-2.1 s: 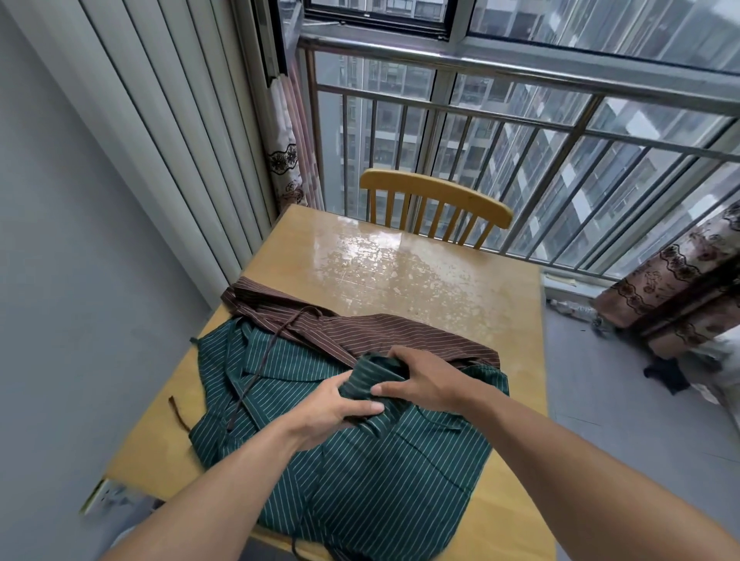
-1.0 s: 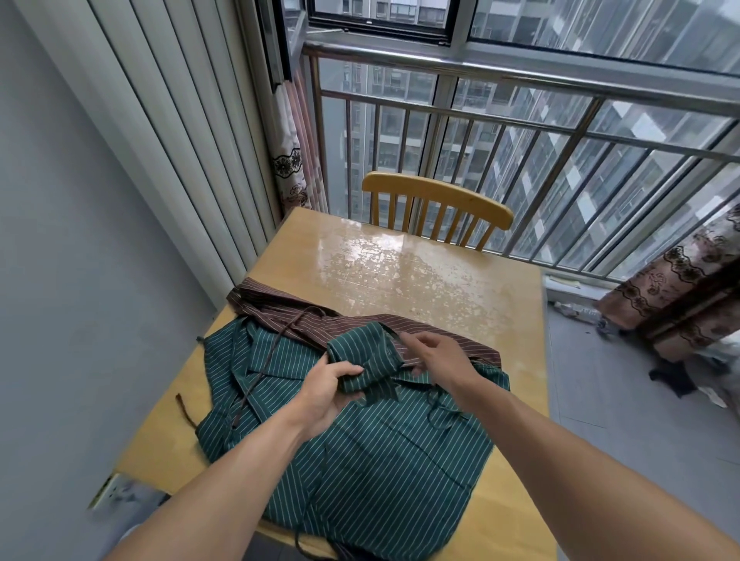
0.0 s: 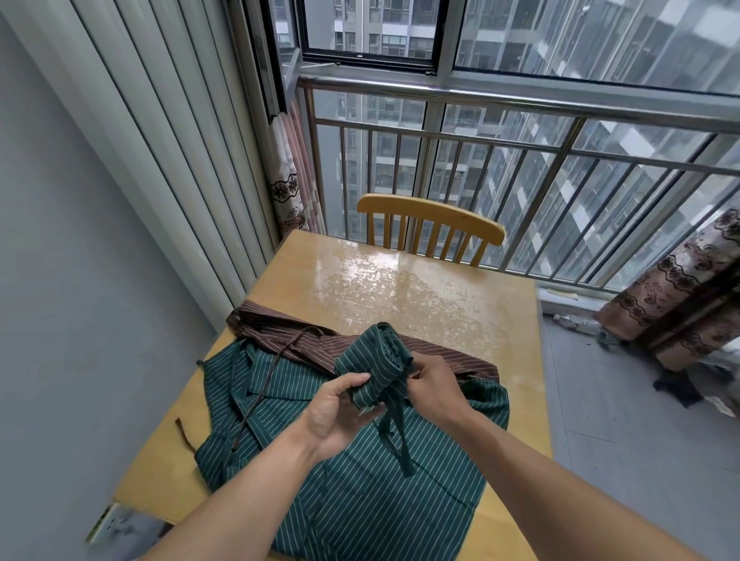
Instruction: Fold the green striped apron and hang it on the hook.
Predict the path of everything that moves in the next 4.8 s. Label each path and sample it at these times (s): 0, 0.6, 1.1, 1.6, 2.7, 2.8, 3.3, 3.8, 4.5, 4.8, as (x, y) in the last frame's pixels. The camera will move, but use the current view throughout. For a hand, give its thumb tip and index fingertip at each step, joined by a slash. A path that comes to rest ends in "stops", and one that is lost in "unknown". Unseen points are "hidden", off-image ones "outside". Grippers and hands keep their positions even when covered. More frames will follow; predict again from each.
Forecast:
green striped apron: (377, 365) (396, 380) (423, 398) (421, 370) (406, 357) (405, 360) (393, 401) (376, 398) (367, 410) (371, 411)
left hand: (374, 381)/(386, 377) (389, 398)/(370, 329) (386, 370)/(395, 383) (354, 333)/(339, 362) (409, 400)/(409, 404) (402, 397)/(406, 398) (371, 342)/(405, 387) (376, 404)/(386, 392) (361, 421)/(385, 392) (364, 422)/(383, 397)
right hand: (387, 376)/(382, 379) (397, 390)/(390, 368) (420, 389)/(399, 384) (416, 377)/(418, 354) (406, 340)/(402, 347) (405, 345)/(401, 351) (392, 393)/(383, 376) (399, 360)/(395, 353) (403, 370)/(400, 352) (383, 380)/(375, 377)

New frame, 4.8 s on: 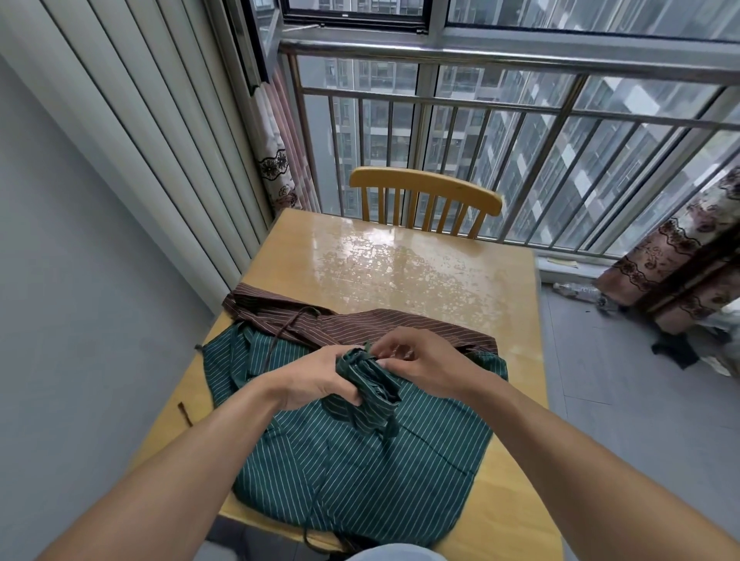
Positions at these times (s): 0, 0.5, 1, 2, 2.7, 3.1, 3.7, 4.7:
green striped apron: (368, 390) (373, 382) (369, 348) (344, 342) (382, 394) (388, 402) (396, 411) (381, 409)
left hand: (361, 401)/(380, 376) (365, 395)/(385, 350) (372, 356)/(390, 330) (343, 326)/(333, 344) (387, 385)/(344, 347) (391, 398)/(375, 367) (400, 414)/(382, 386) (397, 394)/(375, 369)
right hand: (378, 360)/(371, 357) (410, 309)/(434, 334) (389, 349)/(383, 363) (397, 355)/(377, 377) (375, 351)/(377, 372) (380, 375)/(375, 363) (388, 382)/(396, 378) (396, 364)/(381, 363)

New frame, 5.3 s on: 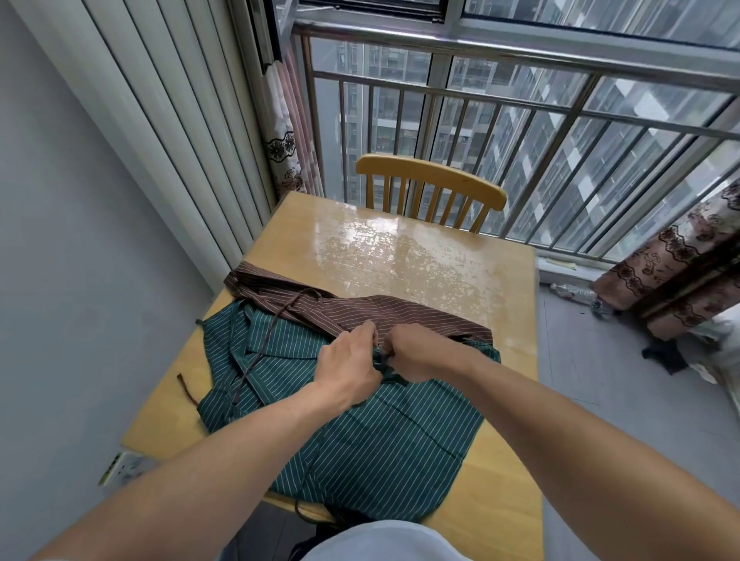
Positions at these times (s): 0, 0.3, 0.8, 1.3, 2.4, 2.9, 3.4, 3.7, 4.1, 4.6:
green striped apron: (383, 368) (382, 354) (398, 338) (402, 328) (374, 353) (382, 354) (382, 346) (380, 349) (384, 354) (391, 358)
left hand: (373, 364)/(372, 345) (385, 350)/(376, 326) (375, 319)/(385, 324) (370, 322)/(377, 333) (373, 323)/(382, 317) (392, 325)/(392, 322) (391, 323)/(372, 305) (392, 320)/(369, 304) (385, 324)/(372, 317) (396, 322)/(392, 325)
right hand: (401, 354)/(403, 366) (389, 336)/(382, 343) (396, 315)/(389, 312) (416, 307)/(410, 303) (404, 337)/(384, 328) (387, 318)/(381, 316) (389, 302)/(398, 296) (392, 311)/(384, 309) (404, 323)/(405, 333) (398, 320)/(395, 326)

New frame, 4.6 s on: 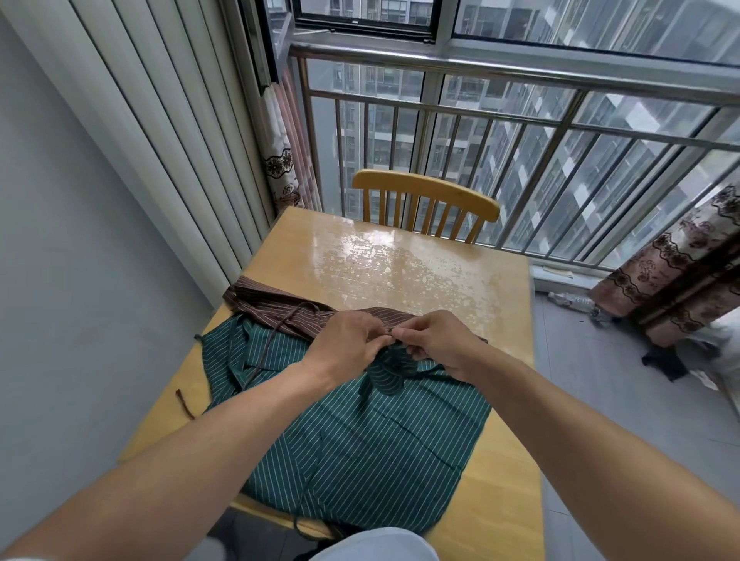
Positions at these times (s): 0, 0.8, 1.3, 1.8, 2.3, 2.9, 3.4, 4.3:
green striped apron: (387, 370) (402, 333) (559, 317) outside outside outside outside outside
left hand: (391, 334)/(388, 338) (381, 314)/(376, 327) (560, 326)/(540, 305) outside outside outside outside outside
right hand: (394, 333)/(391, 338) (433, 306)/(431, 301) (626, 276)/(599, 277) outside outside outside unknown

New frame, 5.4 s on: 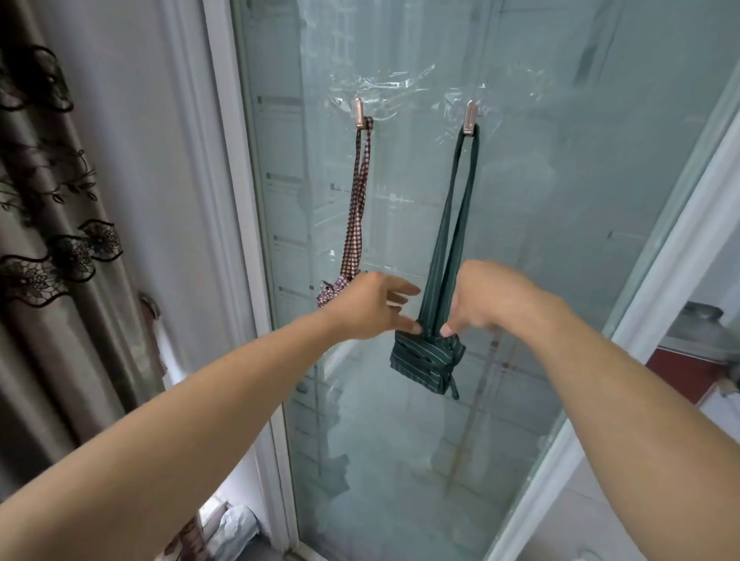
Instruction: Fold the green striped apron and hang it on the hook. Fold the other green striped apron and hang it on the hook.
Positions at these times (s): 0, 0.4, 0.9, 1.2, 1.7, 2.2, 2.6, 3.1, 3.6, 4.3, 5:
red and white checkered apron bundle: (335, 291) (346, 302) (354, 314) (358, 320) (350, 319) (347, 322) (346, 322) (346, 322) hidden hidden hidden
left hand: (421, 328)/(417, 293) (315, 300)/(314, 290) (341, 299)/(338, 297) (347, 307)/(339, 302) (337, 312)/(329, 307) (330, 290)/(321, 291) (313, 292)/(307, 297) outside unknown
right hand: (440, 340)/(466, 318) (332, 317)/(360, 265) (373, 320)/(373, 298) (374, 328)/(376, 310) (369, 327)/(369, 314) (369, 311)/(375, 277) (366, 287)/(360, 274) outside unknown

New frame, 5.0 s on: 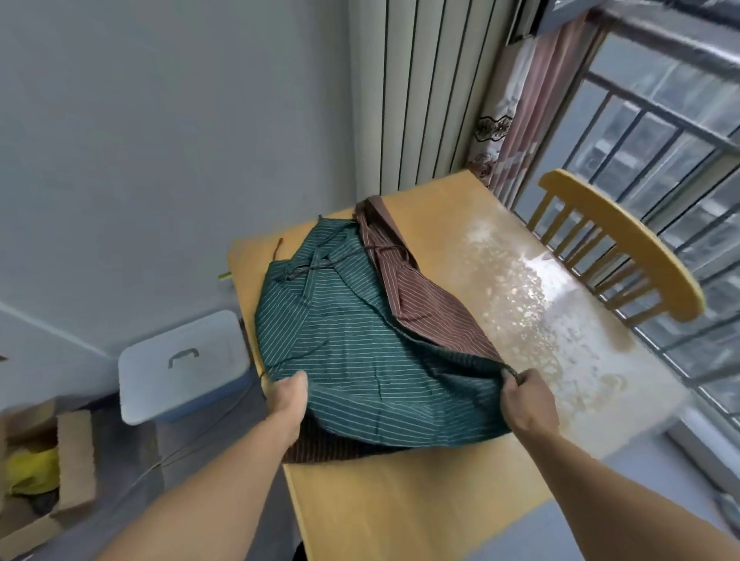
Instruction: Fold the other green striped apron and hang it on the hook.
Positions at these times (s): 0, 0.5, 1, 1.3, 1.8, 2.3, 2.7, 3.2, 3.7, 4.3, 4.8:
green striped apron: (358, 353) (418, 179) (490, 317) (413, 314) outside (414, 291) (399, 318) (374, 326) (353, 257) (401, 259) (406, 341)
left hand: (302, 383)/(302, 392) (321, 93)/(318, 94) (321, 276)/(322, 295) (316, 263)/(318, 281) outside (343, 274)/(330, 270) (382, 398)/(393, 421) (291, 436)/(291, 427) (271, 285)/(275, 294) (304, 297)/(297, 302) (316, 317)/(312, 327)
right hand: (508, 371)/(514, 385) outside (709, 316)/(737, 341) (580, 279)/(576, 290) outside (463, 363)/(450, 369) (365, 433)/(371, 450) (462, 364)/(448, 387) (574, 261)/(571, 263) (666, 316)/(672, 315) (587, 349)/(582, 355)

